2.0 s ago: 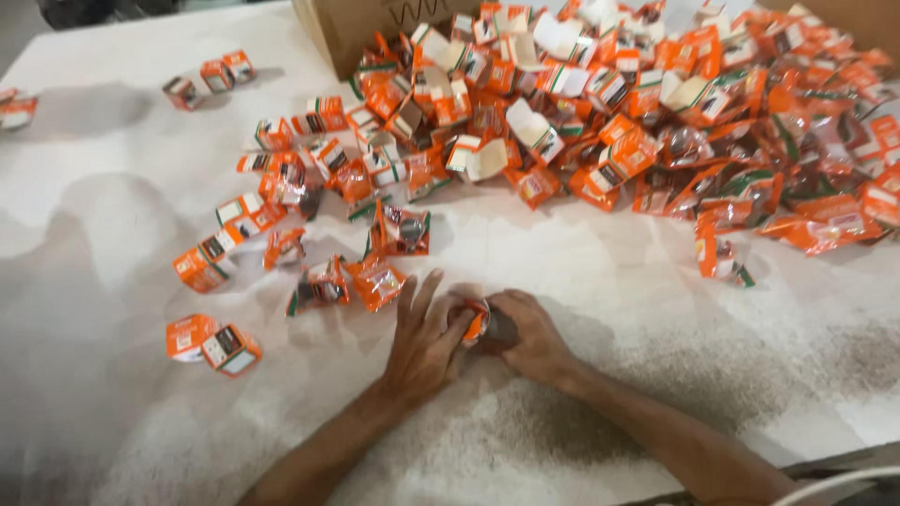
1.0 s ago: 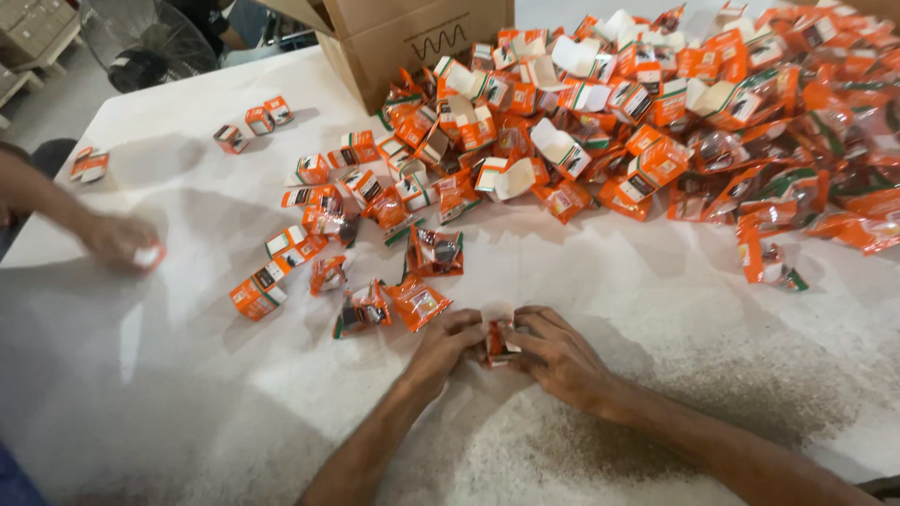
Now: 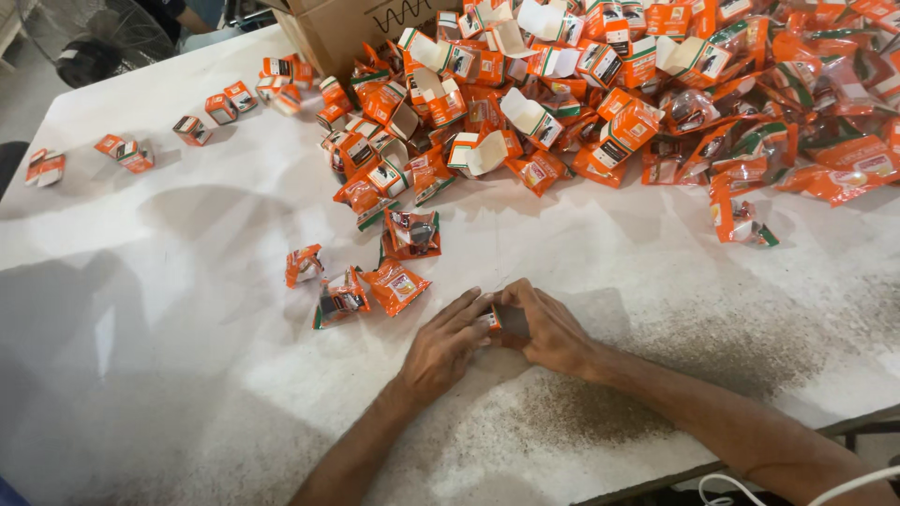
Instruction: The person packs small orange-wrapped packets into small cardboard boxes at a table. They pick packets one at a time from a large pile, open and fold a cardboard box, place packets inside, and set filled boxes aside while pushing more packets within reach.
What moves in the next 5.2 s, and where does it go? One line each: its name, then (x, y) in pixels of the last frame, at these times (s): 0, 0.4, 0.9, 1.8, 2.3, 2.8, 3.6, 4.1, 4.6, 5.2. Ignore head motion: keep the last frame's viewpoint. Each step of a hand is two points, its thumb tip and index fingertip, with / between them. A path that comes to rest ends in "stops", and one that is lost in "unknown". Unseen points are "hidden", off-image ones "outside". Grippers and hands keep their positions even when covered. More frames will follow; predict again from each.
small orange cardboard box: (492, 320) (499, 330) (478, 359) (278, 379) stops
small orange cardboard box: (481, 152) (481, 152) (481, 152) (501, 268) (512, 305) (490, 302) (482, 306) (472, 306) (475, 312) (480, 312)
orange-wrapped packet: (397, 285) (397, 285) (397, 285) (410, 291) (470, 316) (482, 308) (480, 306) (474, 305) hidden hidden
left hand: (479, 338)/(485, 327) (479, 347)/(482, 340) (463, 367)/(465, 349) (418, 308)/(419, 278) (472, 341)/(457, 324) (485, 335)/(485, 306) (482, 303)/(478, 303) (457, 297)/(462, 306) (476, 327)/(472, 302) (478, 344)/(481, 329)
right hand: (495, 341)/(506, 300) (496, 336)/(504, 295) (494, 364)/(486, 317) (493, 288)/(505, 227) (510, 335)/(497, 293) (499, 341)/(490, 291) (498, 334)/(501, 280) (491, 330)/(480, 296) (490, 333)/(490, 293) (492, 333)/(504, 293)

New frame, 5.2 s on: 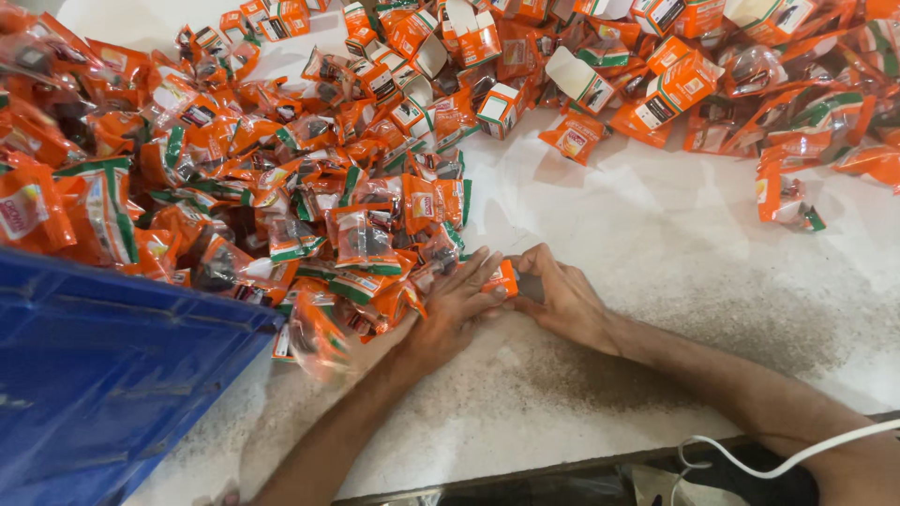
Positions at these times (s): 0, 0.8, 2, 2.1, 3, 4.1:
small orange cardboard box: (502, 281) (317, 422) (283, 411) stops
blue plastic crate: (105, 372) (105, 372) (67, 206) (68, 200) (115, 161) (115, 161)
pile of orange packets: (253, 183) (253, 183) (404, 179) (409, 175) (422, 134) (434, 103)
left hand: (496, 312)/(500, 297) (342, 420)/(326, 385) (204, 357)/(36, 410) (207, 348)/(51, 390) (423, 258)/(370, 209) (526, 254)/(503, 203)
right hand: (511, 303)/(528, 263) (456, 395)/(432, 383) (466, 293)/(460, 273) (462, 292)/(453, 262) (396, 228)/(380, 210) (756, 105)/(742, 77)

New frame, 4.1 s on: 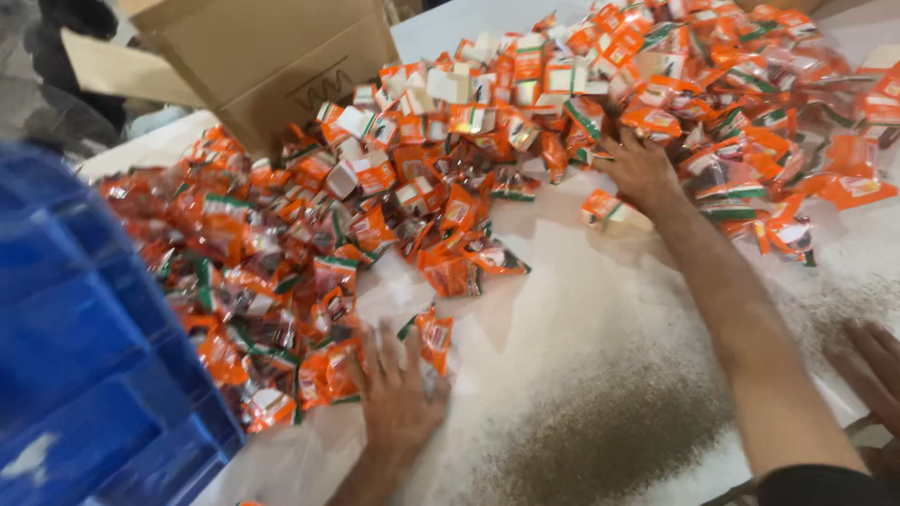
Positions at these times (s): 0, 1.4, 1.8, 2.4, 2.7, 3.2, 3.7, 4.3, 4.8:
blue plastic crate: (91, 351) outside outside hidden hidden hidden hidden hidden hidden
pile of orange packets: (309, 267) (232, 287) (172, 341) (198, 349) (311, 293) (372, 254) (419, 218) (332, 260) (174, 373)
left hand: (446, 372)/(411, 329) (207, 491)/(117, 496) (238, 413)/(168, 359) (388, 314)/(354, 292) (472, 262)/(445, 216) (501, 396)/(459, 313) (559, 285)/(532, 201) (563, 315)/(563, 232) outside
right hand: (618, 180)/(598, 160) (233, 376)/(113, 307) (211, 293)/(161, 289) (396, 273)/(364, 244) (500, 224)/(475, 162) (538, 130)/(531, 83) (591, 195)/(603, 137) (618, 170)/(615, 110) (537, 204)/(517, 176)

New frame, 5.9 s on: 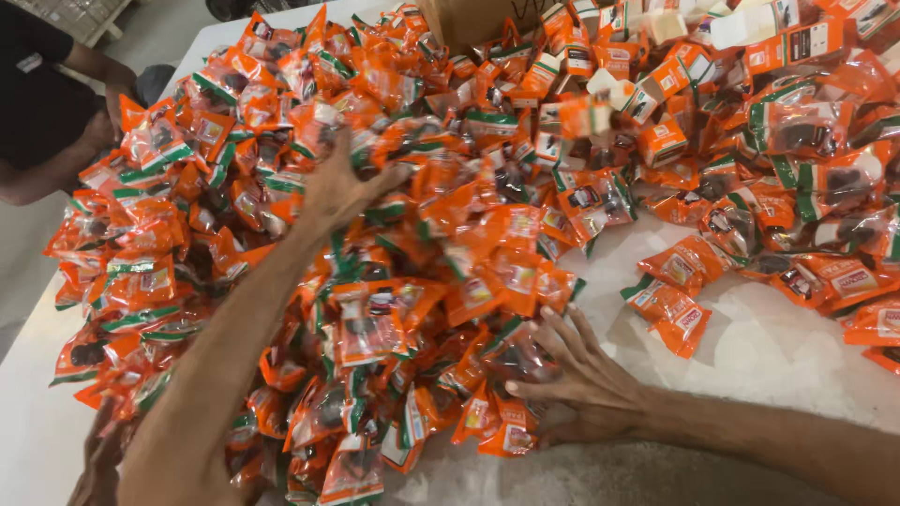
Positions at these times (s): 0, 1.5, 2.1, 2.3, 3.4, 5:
pile of orange packets: (387, 232) (444, 217) (433, 213) (452, 215) (403, 228) (491, 201)
left hand: (402, 175)/(337, 124) (478, 152)/(445, 96) (608, 148)/(592, 73) (614, 152)/(590, 79) (451, 236)/(446, 160) (310, 418)/(295, 352)
right hand: (540, 448)/(507, 387) (607, 328)/(606, 261) (613, 327)/(611, 260) (602, 326)/(612, 255) (463, 235)/(455, 177) (433, 454)/(380, 394)

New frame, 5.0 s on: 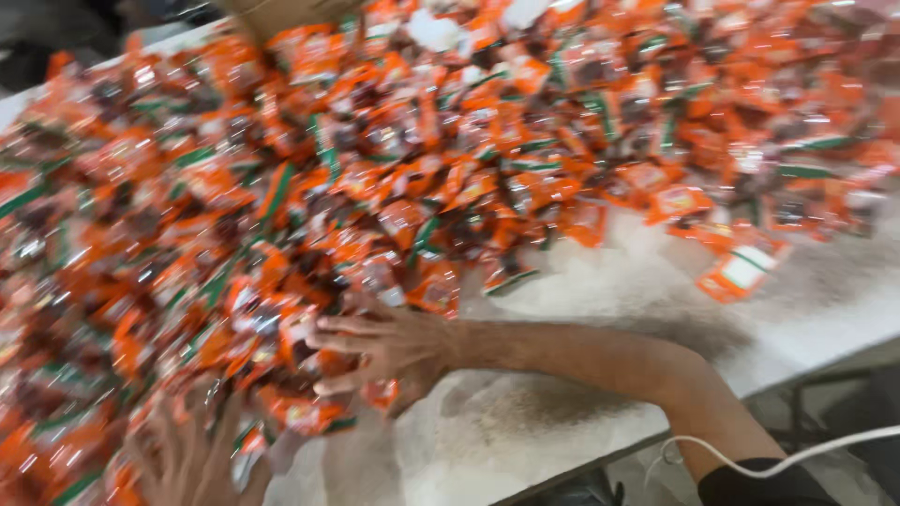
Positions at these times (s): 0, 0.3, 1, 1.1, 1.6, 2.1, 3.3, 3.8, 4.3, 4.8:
pile of orange packets: (380, 197) (455, 160) (433, 152) (443, 151) (459, 139) (333, 217) stops
small orange cardboard box: (737, 271) (737, 271) (737, 271) (737, 271) (765, 245) (587, 306) (486, 380) (479, 366) stops
orange-wrapped packet: hidden hidden hidden hidden hidden (493, 251) (478, 379) (481, 367) hidden hidden
left hand: (269, 441)/(234, 383) (450, 425)/(465, 398) (525, 308)/(508, 242) (541, 284)/(514, 215) (619, 224)/(575, 146) (494, 268)/(505, 228) (476, 390)/(482, 363) (477, 355)/(469, 349) (477, 362)/(479, 355) (475, 374)/(481, 348)
right hand: (392, 422)/(327, 388) (476, 373)/(443, 337) (622, 187)/(623, 142) (628, 187)/(628, 139) (750, 242)/(807, 222) (592, 345)/(614, 284) (501, 399)/(489, 351) (496, 397)/(494, 345) (509, 393)/(490, 369) (507, 392)/(499, 372)

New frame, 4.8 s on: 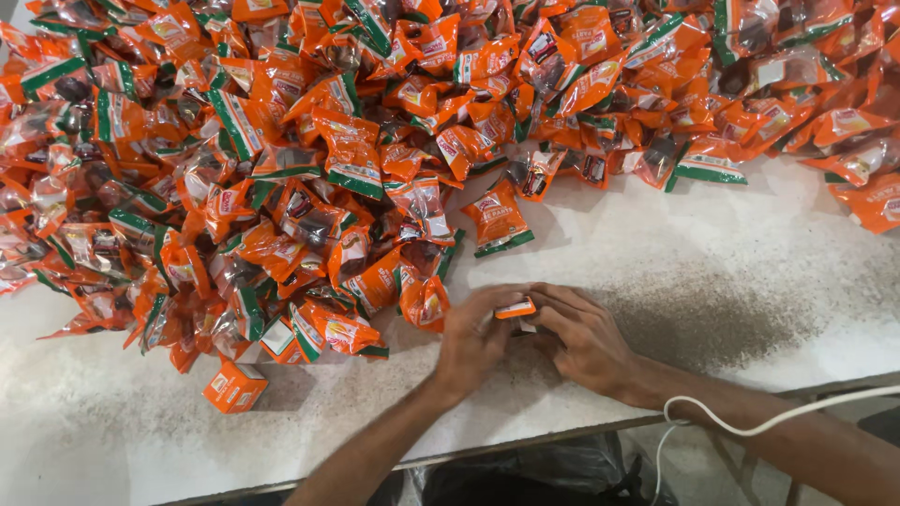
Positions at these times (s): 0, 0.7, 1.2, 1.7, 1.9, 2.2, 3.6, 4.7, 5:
small orange cardboard box: (516, 312) (518, 320) (366, 398) (239, 421) stops
small orange cardboard box: hidden hidden hidden hidden outside outside (542, 266) (533, 284) (536, 281)
orange-wrapped packet: (498, 219) (498, 219) (498, 219) (498, 219) (498, 219) (498, 219) (504, 287) (523, 270) (528, 275)
left hand: (507, 319)/(518, 293) (513, 352)/(514, 331) (405, 410)/(399, 378) (445, 380)/(446, 349) (454, 377)/(455, 344) (454, 373)/(452, 341) (507, 315)/(505, 300) (530, 282)/(502, 250) (543, 276)/(513, 268)
right hand: (537, 342)/(533, 320) (532, 343)/(546, 307) (515, 369)/(515, 293) (523, 299)/(521, 263) (556, 182)/(558, 163) outside (549, 304)/(555, 259) (536, 309)/(540, 256) (537, 308)/(550, 252)

